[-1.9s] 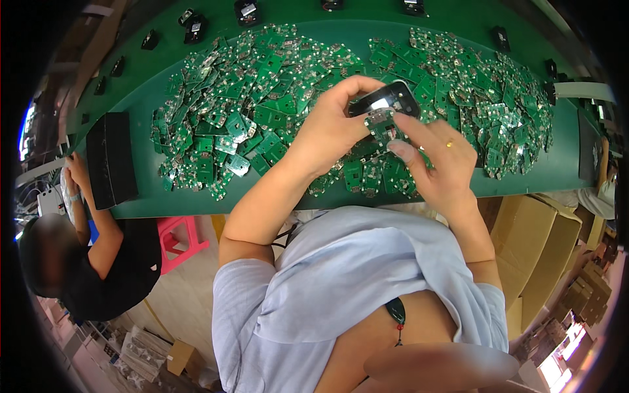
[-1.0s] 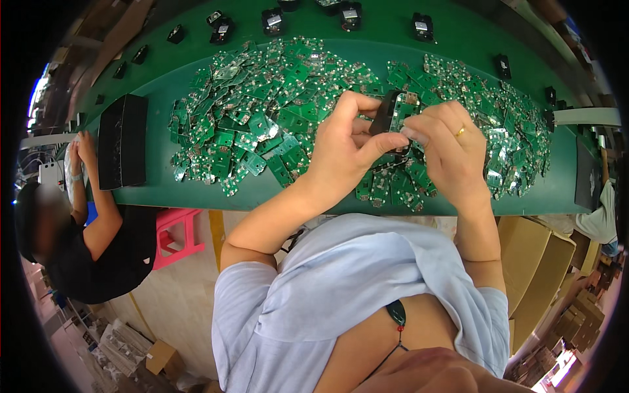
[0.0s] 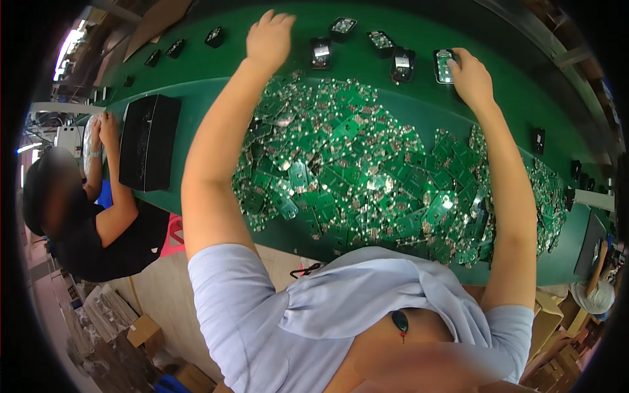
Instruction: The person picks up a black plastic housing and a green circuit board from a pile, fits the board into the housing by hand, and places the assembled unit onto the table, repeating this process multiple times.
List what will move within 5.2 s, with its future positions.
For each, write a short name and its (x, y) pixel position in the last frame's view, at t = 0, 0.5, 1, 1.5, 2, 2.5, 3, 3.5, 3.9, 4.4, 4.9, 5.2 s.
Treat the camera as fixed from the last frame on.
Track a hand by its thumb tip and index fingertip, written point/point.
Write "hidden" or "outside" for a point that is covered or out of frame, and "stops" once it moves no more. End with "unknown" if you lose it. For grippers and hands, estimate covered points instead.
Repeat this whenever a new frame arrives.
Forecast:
black plastic housing: hidden hidden (269, 58) (380, 127) (400, 176) (390, 169) (416, 171) (417, 195) (427, 203) (432, 212) (432, 216) (435, 205)
green circuit board: hidden hidden hidden hidden hidden hidden (468, 169) (446, 187) (441, 207) (443, 233) (443, 242) (446, 218)
black plastic housing: (320, 53) (320, 53) (372, 32) (443, 65) (512, 120) stops
left hand: (282, 28)/(292, 15) (263, 40)/(267, 38) (253, 55)/(254, 43) (350, 113)/(352, 100) (381, 161)/(384, 142) (377, 162)/(376, 141) (411, 164)/(403, 150) (423, 185)/(418, 167) (435, 205)/(431, 186) (440, 218)/(453, 215) (447, 219)/(452, 212) (446, 208)/(451, 189)
right hand: (451, 57)/(455, 50) (341, 43)/(349, 41) (384, 39)/(388, 8) (507, 96)/(513, 84) (399, 357)/(375, 367) (437, 148)/(436, 133) (473, 190)/(488, 167) (458, 205)/(470, 179) (448, 219)/(458, 200) (453, 229)/(460, 231) stops

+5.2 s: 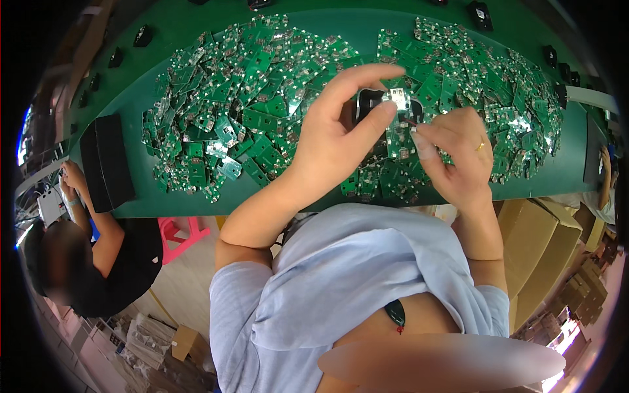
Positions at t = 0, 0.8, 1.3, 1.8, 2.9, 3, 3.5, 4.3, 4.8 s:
black plastic housing: (381, 110) (367, 117) (364, 117) (370, 117) (382, 134) (381, 137) (369, 104) outside outside
green circuit board: (400, 122) (389, 120) (387, 111) (408, 108) (394, 131) (392, 131) (367, 105) outside outside
black plastic housing: (259, 3) (259, 3) (259, 3) (259, 3) (259, 3) (259, 3) (259, 3) (227, 7) (264, 62)
left hand: (395, 109)/(395, 85) (388, 107)/(393, 84) (382, 103)/(383, 84) (370, 116)/(364, 84) (392, 135)/(383, 108) (390, 135)/(381, 108) (368, 98)/(363, 79) outside (258, 61)/(249, 54)
right hand: (417, 133)/(424, 127) (413, 134)/(411, 122) (406, 127)/(403, 114) (436, 120)/(447, 101) (413, 134)/(411, 131) (412, 139)/(407, 130) (393, 106)/(401, 80) outside (302, 72)/(302, 47)

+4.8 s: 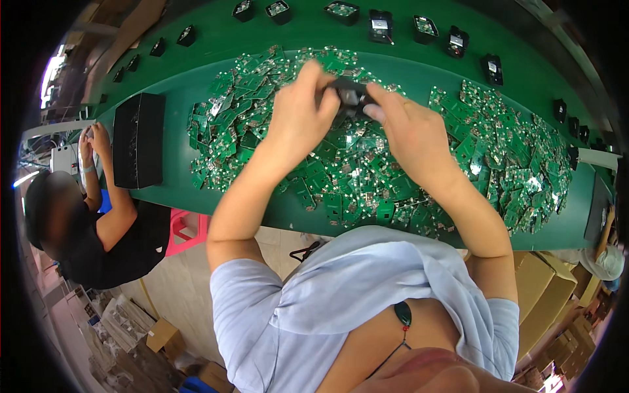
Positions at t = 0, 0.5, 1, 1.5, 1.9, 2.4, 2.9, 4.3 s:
black plastic housing: (348, 97) (302, 116) (334, 129) (313, 130) (364, 132) (376, 137) (387, 141) (420, 177)
green circuit board: hidden hidden (319, 63) (334, 61) (409, 100) (408, 125) (412, 129) (438, 163)
left hand: (332, 90)/(325, 82) (281, 118)/(281, 100) (323, 140)/(319, 108) (311, 123)/(308, 111) (363, 121)/(358, 104) (373, 122)/(370, 107) (392, 132)/(378, 110) (427, 163)/(434, 157)
right hand: (372, 113)/(378, 91) (324, 57)/(299, 51) (327, 59)/(322, 54) (346, 63)/(341, 51) (417, 120)/(406, 95) (426, 123)/(429, 111) (430, 133)/(437, 120) (441, 167)/(449, 162)

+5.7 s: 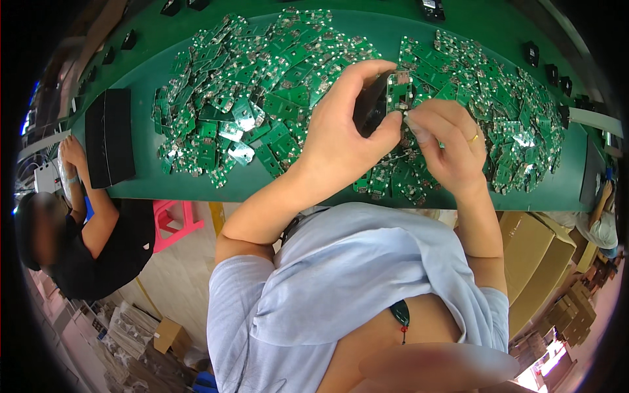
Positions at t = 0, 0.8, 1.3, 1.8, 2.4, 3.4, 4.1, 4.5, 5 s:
black plastic housing: (378, 106) (384, 107) (383, 106) (387, 111) (391, 117) (392, 119) (384, 104) (400, 99) (400, 115)
green circuit board: (399, 100) (407, 101) (405, 101) (409, 106) (413, 111) (414, 112) (407, 92) (401, 125) (417, 123)
left hand: (392, 116)/(391, 67) (395, 114)/(396, 70) (390, 113)/(395, 71) (396, 119)/(399, 75) (397, 125)/(403, 77) (396, 127)/(402, 80) (409, 117)/(397, 67) (388, 101)/(393, 75) (401, 111)/(394, 84)
right hand: (417, 119)/(418, 109) (426, 128)/(422, 105) (426, 126)/(422, 106) (422, 119)/(425, 106) (423, 130)/(423, 118) (425, 130)/(427, 120) (419, 110)/(428, 93) (420, 131)/(432, 98) (426, 131)/(429, 122)

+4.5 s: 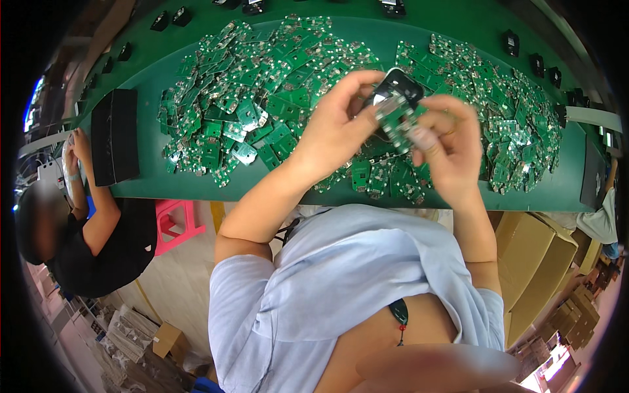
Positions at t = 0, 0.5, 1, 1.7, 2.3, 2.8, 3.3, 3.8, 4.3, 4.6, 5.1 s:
black plastic housing: (395, 98) (396, 116) (405, 120) (419, 96) (425, 8) outside outside stops
green circuit board: (397, 123) (413, 123) (411, 112) (417, 95) (424, 9) outside outside stops
black plastic housing: (254, 6) (254, 6) (254, 6) (254, 6) (254, 6) (236, 8) (319, 52) (339, 87) (390, 90) (406, 100) (414, 92)
green circuit board: hidden hidden hidden hidden hidden hidden hidden hidden hidden (456, 68) (479, 86)
left hand: (384, 100)/(389, 77) (396, 110)/(390, 85) (406, 121)/(393, 91) (409, 104)/(401, 75) outside (233, 1)/outside (314, 59)/(306, 37) (323, 90)/(324, 72) (370, 92)/(375, 77) (385, 98)/(390, 85) (394, 92)/(396, 82)
right hand: (415, 128)/(426, 97) (421, 129)/(423, 118) (424, 121)/(425, 113) (420, 112)/(428, 91) (432, 11)/(432, 9) outside (354, 76)/(351, 62) (457, 43)/(453, 29) (457, 64)/(442, 55) (464, 65)/(458, 56) (500, 93)/(501, 81)

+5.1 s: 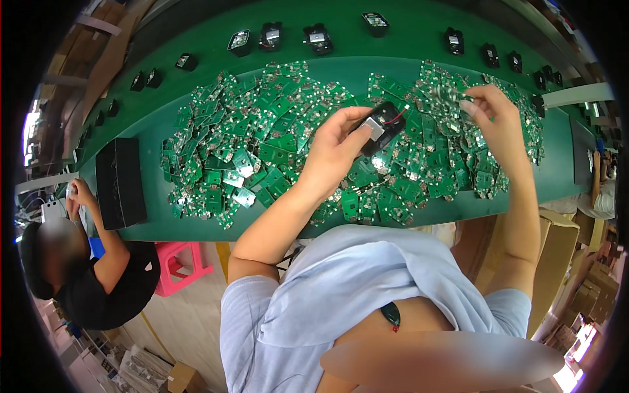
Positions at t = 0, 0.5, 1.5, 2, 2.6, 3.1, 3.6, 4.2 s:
black plastic housing: (378, 129) (377, 133) (378, 144) (373, 141) (373, 140) (367, 146) (360, 141) (367, 136)
green circuit board: (449, 102) (419, 124) (387, 149) (387, 158) (386, 143) (384, 142) (375, 137) (382, 142)
left hand: (370, 126)/(371, 116) (377, 129)/(367, 117) (384, 142)/(384, 117) (387, 143)/(385, 133) (371, 146)/(375, 116) (373, 146)/(378, 116) (369, 140)/(369, 114) (366, 135)/(367, 113)
right hand: (470, 104)/(469, 92) (435, 139)/(426, 124) (409, 143)/(414, 138) (399, 152)/(403, 140) (405, 157)/(402, 145) (405, 160)/(399, 144) (397, 150)/(389, 139) (408, 154)/(416, 135)

